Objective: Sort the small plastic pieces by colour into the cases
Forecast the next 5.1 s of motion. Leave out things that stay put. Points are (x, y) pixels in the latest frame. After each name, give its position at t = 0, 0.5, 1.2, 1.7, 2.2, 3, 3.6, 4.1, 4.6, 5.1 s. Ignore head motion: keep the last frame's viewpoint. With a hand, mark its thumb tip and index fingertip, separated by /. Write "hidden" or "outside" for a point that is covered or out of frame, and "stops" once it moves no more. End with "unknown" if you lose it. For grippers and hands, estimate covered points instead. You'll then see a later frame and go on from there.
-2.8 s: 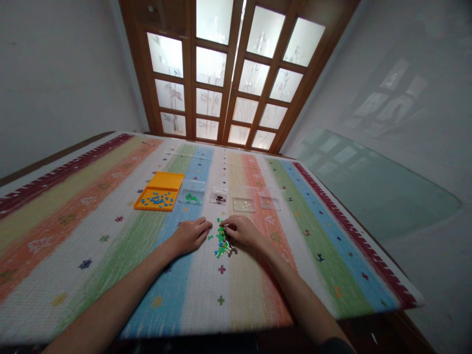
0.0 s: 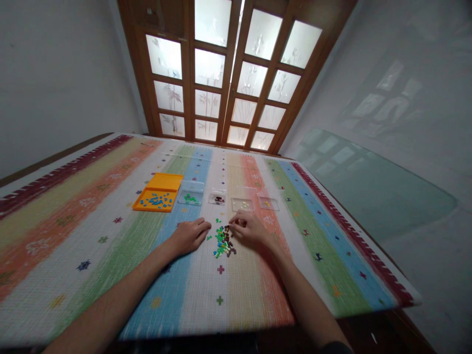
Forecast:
small yellow plastic piece: hidden hidden (226, 230) (231, 221) (269, 203) hidden hidden hidden hidden hidden
small yellow plastic piece: hidden hidden hidden hidden hidden hidden hidden (224, 231) (225, 223) (264, 202)
right hand: (232, 226)/(229, 226) (231, 230)/(226, 230) (228, 231)/(226, 232) (233, 223)/(232, 225) (268, 202)/(267, 203) (233, 225)/(229, 225) (227, 232)/(222, 234) (226, 232)/(223, 233) (227, 224)/(226, 226) (266, 202)/(264, 203)

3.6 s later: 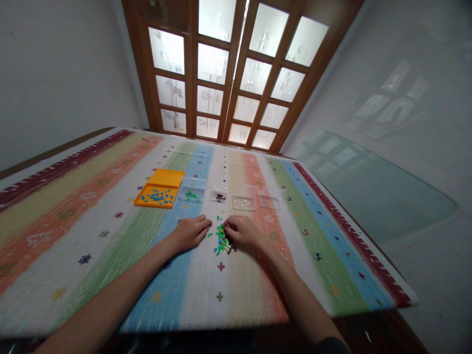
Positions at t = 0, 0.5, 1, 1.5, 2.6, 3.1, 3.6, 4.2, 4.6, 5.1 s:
small yellow plastic piece: hidden (225, 228) (226, 220) (266, 201) hidden hidden hidden hidden hidden hidden
small yellow plastic piece: hidden hidden hidden hidden hidden hidden (227, 234) (225, 231) (255, 203) (274, 200)
right hand: (228, 229)/(223, 231) (226, 229)/(224, 231) (227, 221)/(227, 224) (267, 201)/(265, 202) (230, 233)/(223, 235) (230, 231)/(224, 234) (232, 236)/(227, 238) (227, 230)/(225, 232) (255, 203)/(256, 207) (274, 197)/(273, 201)

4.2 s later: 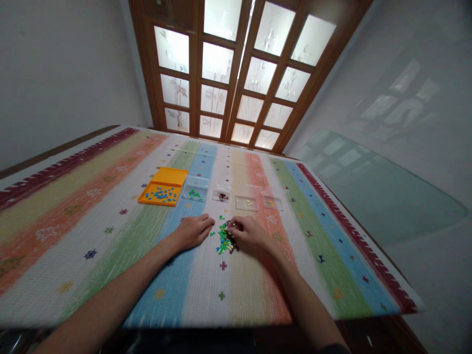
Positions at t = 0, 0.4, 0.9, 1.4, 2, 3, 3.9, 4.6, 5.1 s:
small yellow plastic piece: (228, 230) (258, 203) (277, 201) hidden hidden hidden hidden hidden hidden
small yellow plastic piece: hidden hidden hidden hidden (228, 233) (272, 200) hidden hidden hidden
right hand: (230, 230)/(228, 231) (258, 203)/(259, 208) (278, 198)/(276, 202) (249, 211)/(246, 212) (231, 234)/(228, 239) (271, 199)/(270, 201) (227, 228)/(222, 232) (226, 231)/(225, 233) (226, 232)/(223, 232)

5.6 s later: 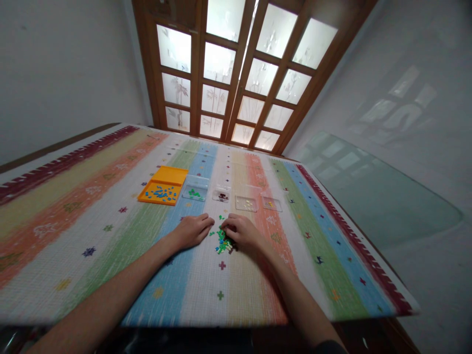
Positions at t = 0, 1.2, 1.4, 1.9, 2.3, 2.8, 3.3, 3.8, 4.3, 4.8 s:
small yellow plastic piece: hidden hidden hidden hidden hidden hidden hidden (222, 234) (237, 214) (279, 202)
right hand: (227, 230)/(220, 231) (230, 232)/(221, 232) (229, 231)/(223, 232) (226, 230)/(224, 231) (224, 230)/(223, 231) (224, 231)/(224, 232) (223, 233)/(223, 232) (222, 231)/(223, 231) (238, 216)/(239, 219) (279, 199)/(279, 203)

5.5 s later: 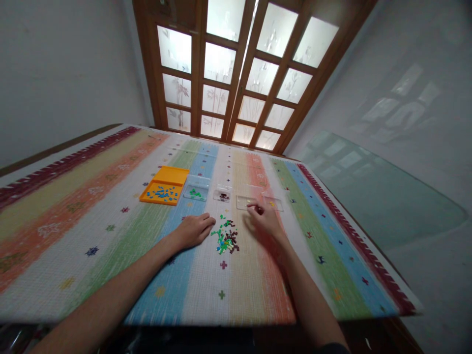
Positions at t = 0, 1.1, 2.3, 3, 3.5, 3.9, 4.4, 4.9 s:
small yellow plastic piece: hidden hidden hidden (225, 235) (235, 220) (267, 201) (275, 202) hidden
right hand: (249, 209)/(246, 209) (258, 201)/(257, 205) (229, 240)/(224, 241) (229, 239)/(224, 240) (234, 221)/(234, 224) (268, 201)/(266, 203) (276, 201)/(271, 200) (229, 243)/(226, 242)

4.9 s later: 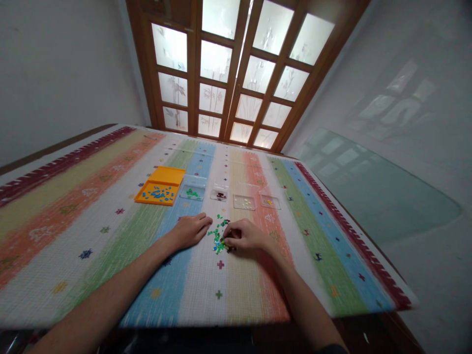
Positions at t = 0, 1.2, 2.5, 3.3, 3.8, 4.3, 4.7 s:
small yellow plastic piece: (222, 241) (271, 201) hidden hidden hidden hidden hidden
small green plastic piece: hidden hidden hidden (224, 224) (218, 227) (202, 202) (194, 188)
left hand: (209, 226)/(210, 227) (209, 226)/(210, 226) (208, 226)/(210, 227) (209, 224)/(212, 224) (215, 229)/(216, 230) (202, 204)/(202, 205) (194, 187)/(193, 188)
right hand: (227, 243)/(223, 241) (269, 196)/(270, 199) (228, 225)/(223, 221) (225, 225)/(222, 226) (221, 228)/(218, 228) (230, 220)/(226, 218) (232, 219)/(228, 219)

